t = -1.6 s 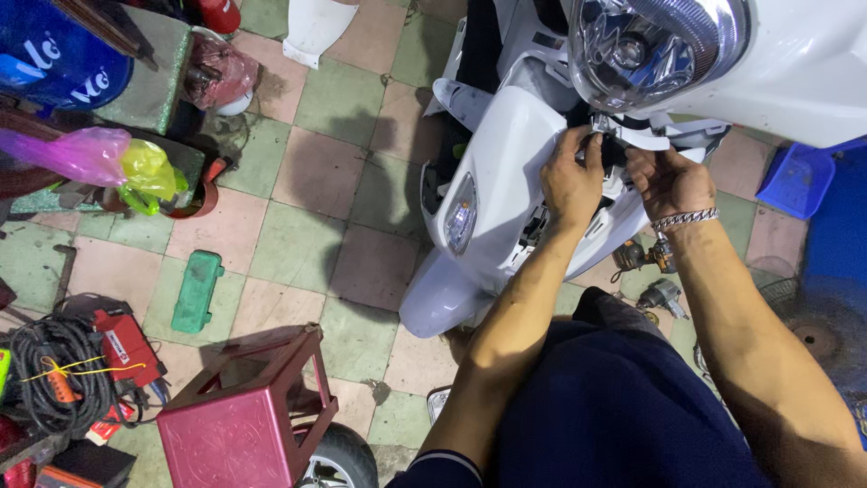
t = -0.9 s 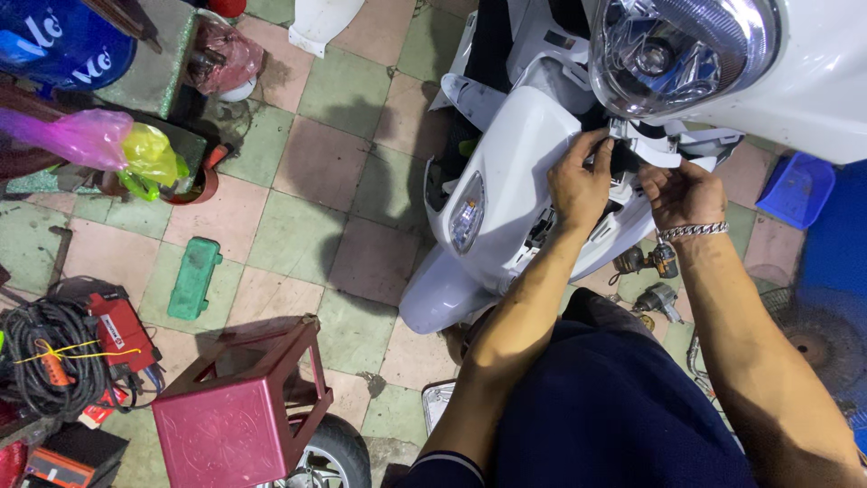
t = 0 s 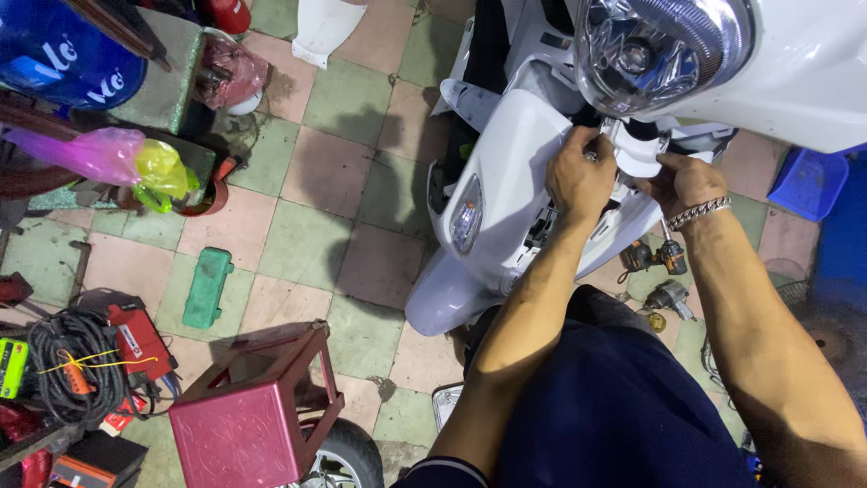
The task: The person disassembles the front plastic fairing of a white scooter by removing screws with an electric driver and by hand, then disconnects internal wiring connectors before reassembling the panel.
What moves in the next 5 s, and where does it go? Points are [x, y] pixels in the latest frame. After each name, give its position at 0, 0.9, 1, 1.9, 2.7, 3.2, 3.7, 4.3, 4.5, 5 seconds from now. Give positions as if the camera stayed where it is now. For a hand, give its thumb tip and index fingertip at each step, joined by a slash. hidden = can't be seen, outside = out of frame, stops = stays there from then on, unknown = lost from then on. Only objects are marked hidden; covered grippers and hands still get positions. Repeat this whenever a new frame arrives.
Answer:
small curved white plastic collar cover: [635, 153] [631, 152] [632, 151] [620, 145] [604, 128] [628, 125] [636, 132] [653, 144] [659, 147] [662, 143]
left hand: [606, 137]/[599, 131] [600, 134]/[595, 131] [600, 131]/[595, 131] [593, 133]/[586, 133] [574, 124]/[570, 118] [648, 149]/[630, 114] [659, 148]/[667, 128] [651, 159]/[668, 140] [649, 162]/[668, 143] [658, 158]/[676, 140]
right hand: [664, 153]/[650, 155] [658, 148]/[652, 151] [657, 149]/[651, 150] [642, 158]/[639, 145] [644, 159]/[632, 140] [633, 167]/[627, 130] [610, 170]/[610, 133] [654, 152]/[636, 145] [666, 155]/[649, 148] [666, 146]/[650, 138]

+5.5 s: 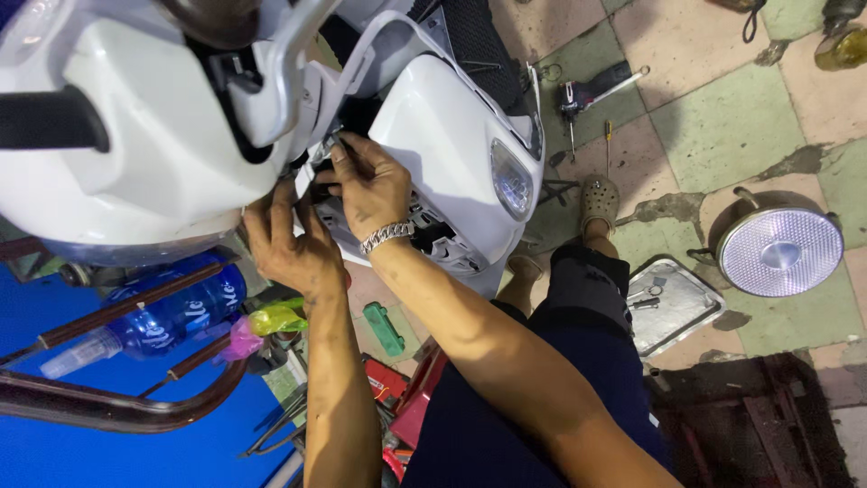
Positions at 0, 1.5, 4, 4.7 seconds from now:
small curved white plastic collar cover: [308, 171] [336, 150] [397, 95] [413, 74]
left hand: [302, 198]/[286, 181] [301, 221]/[293, 197] [350, 132]/[345, 116] unknown
right hand: [335, 149]/[336, 137] [389, 103]/[375, 121] [446, 66]/[433, 82] [425, 74]/[414, 95]

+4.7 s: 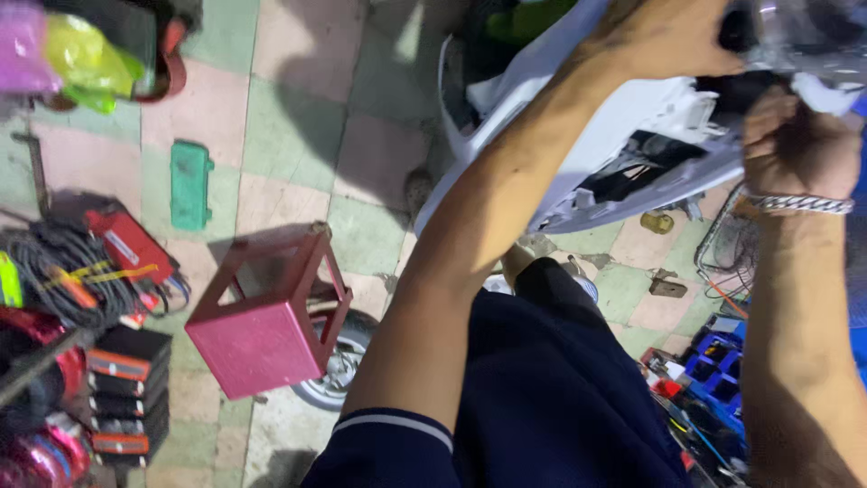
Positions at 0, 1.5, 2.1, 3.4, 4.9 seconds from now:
small curved white plastic collar cover: [821, 89] [739, 52] [742, 50] [732, 49] [771, 76]
right hand: [817, 97]/[801, 102] [816, 80]/[793, 52] [831, 93]/[768, 53] [783, 100]/[837, 32] [817, 90]/outside

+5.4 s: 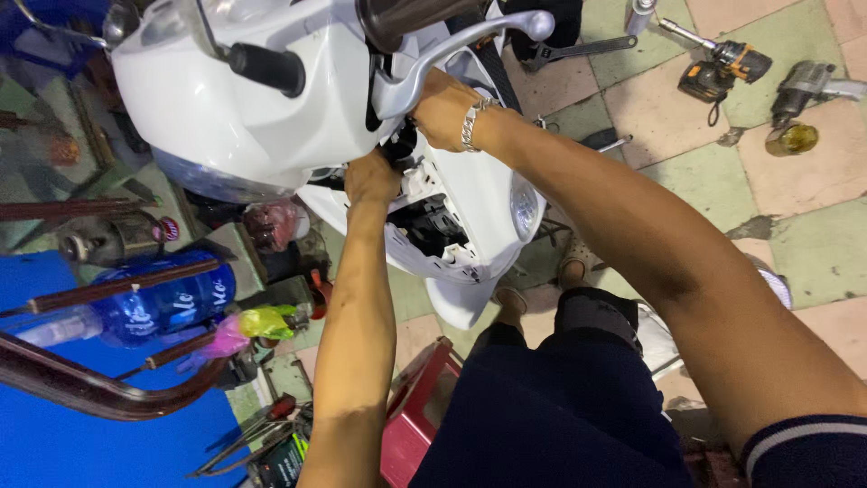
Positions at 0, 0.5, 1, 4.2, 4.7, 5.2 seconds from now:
small curved white plastic collar cover: [367, 172] [379, 175] [399, 171] [382, 176] stops
left hand: [396, 168]/[380, 152] [363, 182]/[352, 168] [370, 183]/[367, 186] [379, 198]/[358, 181] [383, 197]/[358, 179] [370, 192]/[350, 181]
right hand: [423, 117]/[411, 111] [420, 123]/[414, 106] [423, 129]/[413, 106] [423, 120]/[432, 117] [426, 110]/[435, 108] [431, 108]/[448, 100]

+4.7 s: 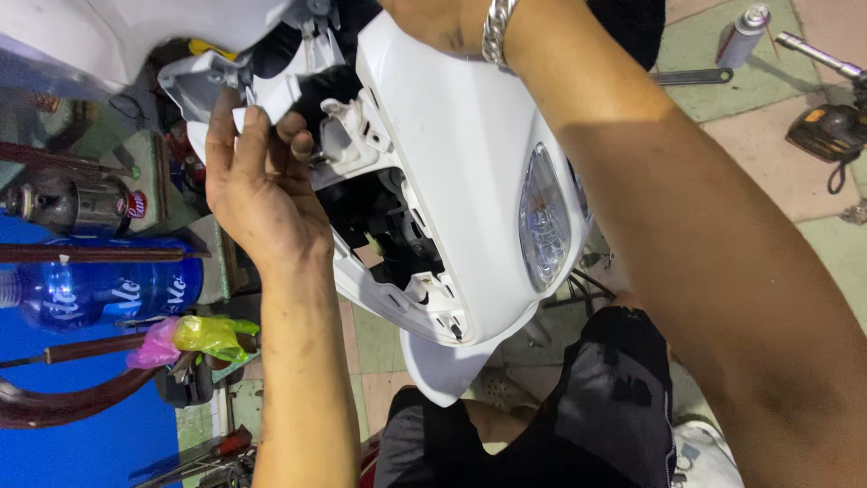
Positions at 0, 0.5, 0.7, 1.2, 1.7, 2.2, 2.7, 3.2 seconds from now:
small curved white plastic collar cover: [275, 92] [264, 80] [253, 83] [244, 46] [260, 63] [254, 54] [241, 58] [260, 52]
left hand: [253, 119]/[228, 91] [221, 99]/[211, 89] [217, 93]/[203, 81] [199, 47]/[190, 54] [209, 55]/[195, 64] [235, 69]/[236, 83] [199, 110]/[205, 102] [223, 144]/[228, 134]
right hand: outside/[399, 8] outside outside outside outside [298, 68]/[321, 78] [251, 36]/[254, 94] [266, 40]/[278, 71]

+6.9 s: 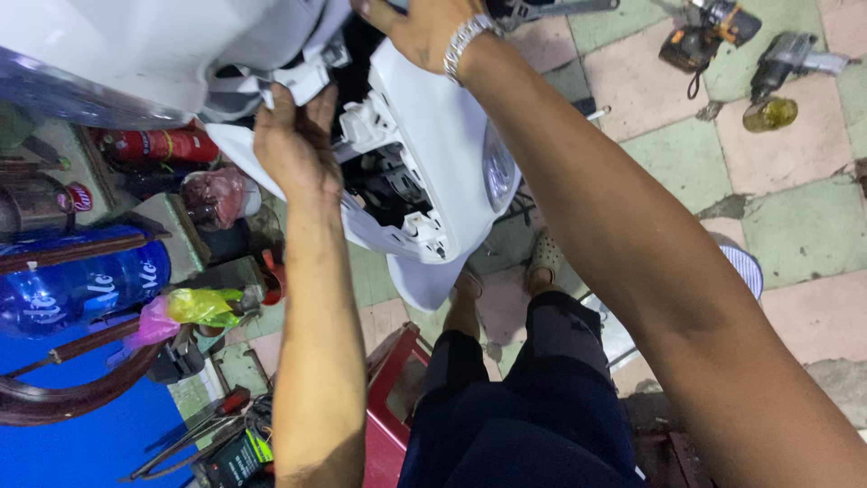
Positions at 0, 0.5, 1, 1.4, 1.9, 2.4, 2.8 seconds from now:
left hand: [275, 88]/[284, 76] [276, 75]/[291, 75] [261, 123]/[258, 120] [296, 111]/[217, 93] [287, 102]/[275, 99] [328, 192]/[300, 182] [531, 271]/[529, 261]

